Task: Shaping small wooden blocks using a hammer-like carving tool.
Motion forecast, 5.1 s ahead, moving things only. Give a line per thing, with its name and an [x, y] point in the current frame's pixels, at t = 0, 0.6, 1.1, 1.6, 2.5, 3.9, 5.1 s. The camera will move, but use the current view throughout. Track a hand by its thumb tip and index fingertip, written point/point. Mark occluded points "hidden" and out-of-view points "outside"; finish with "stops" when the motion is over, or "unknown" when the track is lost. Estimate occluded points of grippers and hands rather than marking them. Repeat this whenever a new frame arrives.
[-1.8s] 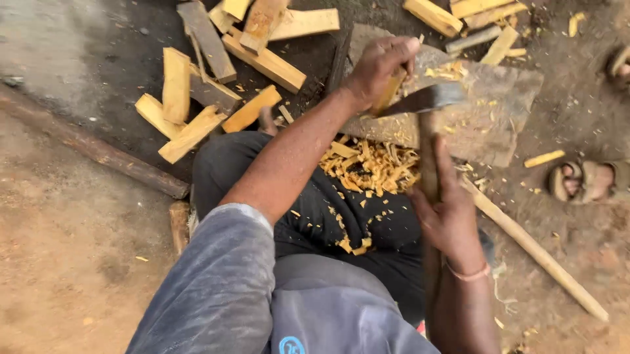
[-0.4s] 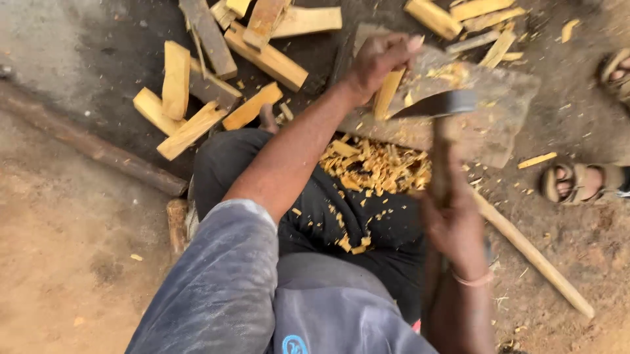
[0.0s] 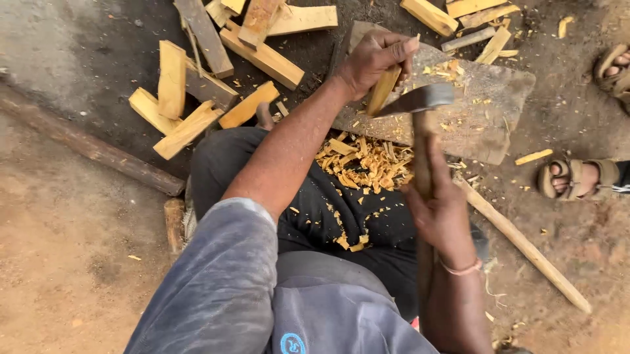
long-handled metal adze: [423, 165] [462, 166] [436, 172] [432, 166] [435, 163] [457, 172] [449, 175]
small rounded yellow wooden block: [384, 88] [381, 85] [387, 82] [399, 88] [403, 88] [436, 85] [409, 200]
left hand: [413, 47]/[407, 64] [409, 49]/[405, 66] [403, 37]/[409, 47] [419, 65]/[422, 52] [423, 68]/[414, 54] [412, 62]/[423, 94] [409, 152]/[399, 149]
right hand: [407, 188]/[437, 134] [436, 194]/[482, 138] [419, 188]/[455, 143] [422, 188]/[455, 136] [423, 182]/[457, 133] [445, 148]/[487, 104] [396, 219]/[408, 184]

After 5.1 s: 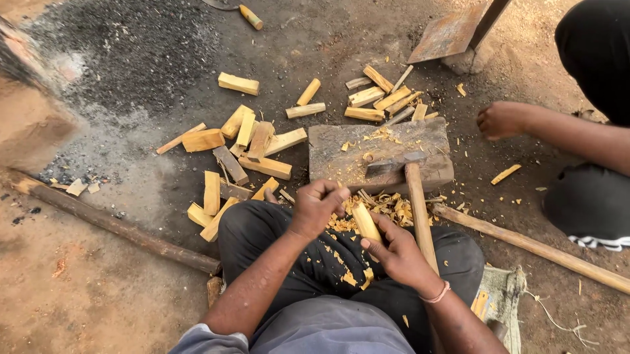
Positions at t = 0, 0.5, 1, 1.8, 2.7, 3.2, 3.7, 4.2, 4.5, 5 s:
long-handled metal adze: [419, 214] [419, 214] [419, 214] [405, 199] [416, 207] [418, 206] [420, 211] [434, 222] [431, 212] [395, 198]
small rounded yellow wooden block: [367, 226] [370, 219] [342, 271] [344, 221] [331, 196] [330, 194] [326, 191] [355, 165] [353, 200] [342, 163]
left hand: [345, 192]/[342, 195] [359, 213]/[365, 196] [352, 212]/[365, 211] [349, 223]/[360, 209] [325, 183]/[340, 176] [320, 179]/[338, 176] [321, 175]/[330, 176] [345, 174]/[346, 163] [341, 211]/[349, 196] [328, 168]/[336, 157]
right hand: [362, 243]/[364, 216] [380, 222]/[361, 202] [354, 234]/[357, 194] [391, 213]/[401, 186] [408, 215]/[421, 190] [409, 213]/[422, 188] [411, 218]/[423, 185] [426, 226]/[437, 185] [420, 215]/[435, 176] [395, 220]/[392, 179]

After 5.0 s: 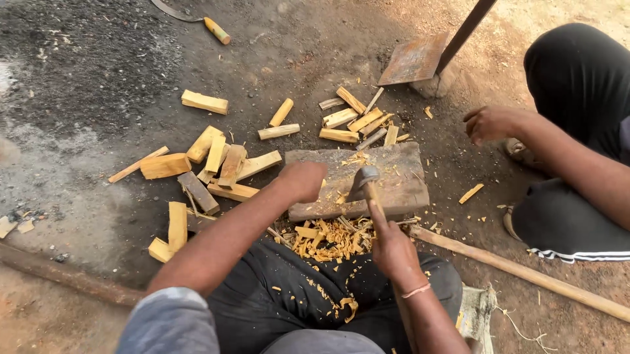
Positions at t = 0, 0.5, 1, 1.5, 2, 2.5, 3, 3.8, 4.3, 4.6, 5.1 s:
long-handled metal adze: [380, 221] [378, 208] [377, 211] [371, 219] [381, 222] [361, 209] [347, 212] [345, 229] [350, 228] [344, 228] [348, 223]
small rounded yellow wooden block: [323, 183] [325, 175] [332, 197] [320, 179] [318, 191] [320, 192] [322, 195] [312, 189] stops
left hand: [309, 189]/[316, 177] [323, 178]/[317, 161] [333, 204]/[340, 179] [308, 153]/[327, 148] [314, 161]/[320, 171] [321, 163]/[325, 175] [323, 164]/[328, 173] [297, 152]/[318, 166] [296, 151]/[319, 167] [288, 151]/[313, 168] [305, 155]/[317, 171]
right hand: [379, 241]/[375, 200] [375, 232]/[375, 193] [369, 237]/[371, 197] [472, 200]/[473, 162] [376, 246]/[390, 201] [366, 240]/[369, 192] [356, 241]/[355, 196] [349, 252]/[351, 207] [353, 253]/[357, 206] [351, 252]/[351, 207] [356, 246]/[356, 198]

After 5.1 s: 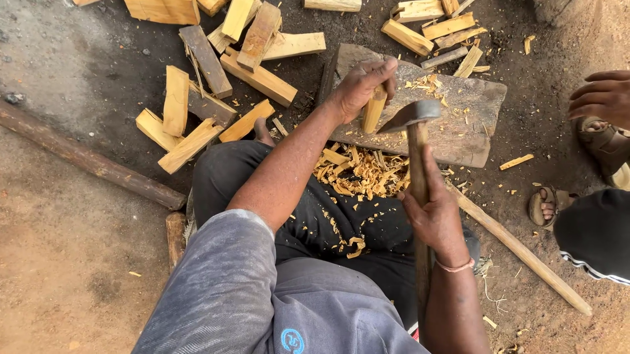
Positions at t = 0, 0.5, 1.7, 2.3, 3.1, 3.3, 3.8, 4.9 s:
long-handled metal adze: [419, 177] [439, 180] [430, 174] [450, 174] [513, 233] stops
small rounded yellow wooden block: [374, 109] [394, 98] [377, 98] [369, 95] [382, 93] [390, 81] [378, 86] [384, 79]
left hand: [391, 63]/[389, 89] [401, 118]/[403, 50] [400, 63]/[408, 65] [396, 59]/[399, 66] [404, 67]/[393, 81] [403, 66]/[391, 76] [390, 64]/[385, 76] [395, 55]/[392, 68]
right hand: [402, 198]/[428, 145] [417, 195]/[452, 150] [417, 190]/[443, 140] [423, 204]/[466, 149] [625, 161]/[579, 127] [495, 130]/[453, 98] [557, 163]/[502, 118] [354, 202]/[265, 152]

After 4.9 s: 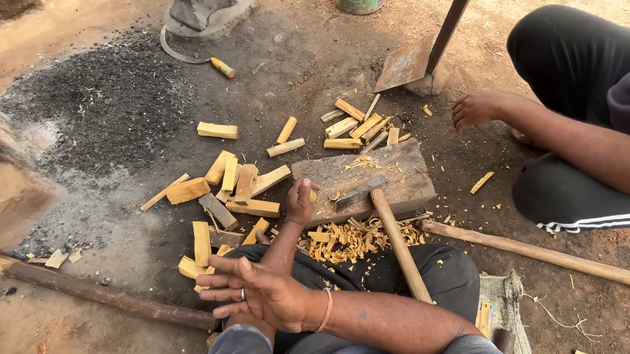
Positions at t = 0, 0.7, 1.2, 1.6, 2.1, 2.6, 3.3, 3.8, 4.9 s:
long-handled metal adze: [394, 234] [394, 234] [394, 234] [394, 234] [394, 234] [394, 234] [409, 251] [379, 229] [376, 221]
small rounded yellow wooden block: [312, 196] [309, 198] [310, 201] [307, 196] [312, 203] [300, 200] [320, 207] stops
left hand: [306, 180]/[316, 187] [300, 182]/[312, 190] [300, 185]/[313, 192] [292, 183]/[309, 190] [299, 186]/[314, 193] [281, 177]/[300, 191] [310, 182]/[319, 191] [320, 189]/[324, 197] [315, 187]/[322, 195]
right hand: [243, 257]/[209, 261] [295, 248]/[261, 250] [285, 243]/[247, 246] [270, 269]/[222, 269] [341, 246]/[280, 245] [366, 254]/[327, 229] [396, 253]/[405, 218] [380, 255]/[369, 210] [371, 247]/[368, 199]

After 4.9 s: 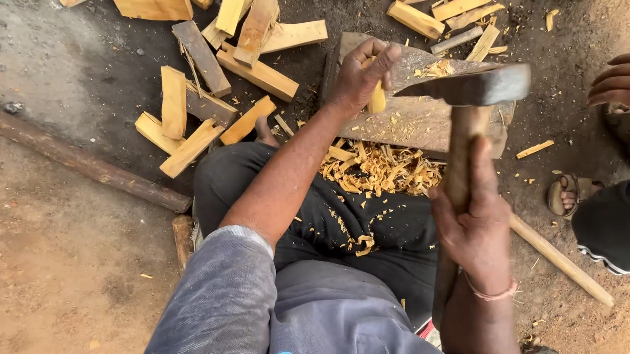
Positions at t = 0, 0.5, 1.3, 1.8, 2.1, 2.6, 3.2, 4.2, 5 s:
long-handled metal adze: [461, 165] [458, 161] [462, 167] [452, 160] [431, 158] [447, 162] [451, 160] [423, 162] [431, 169]
left hand: [393, 53]/[387, 64] [394, 64]/[387, 72] [398, 64]/[389, 81] [388, 61]/[385, 78] [389, 49]/[383, 67] [382, 50]/[378, 65] [393, 56]/[384, 75] [394, 61]/[384, 79] [385, 50]/[381, 69]
right hand: [431, 191]/[477, 135] [435, 190]/[481, 137] [431, 194]/[478, 139] [422, 182]/[464, 125] [412, 190]/[441, 132] [422, 188]/[458, 132] [425, 188]/[465, 129] [404, 183]/[431, 129] [411, 189]/[439, 134]

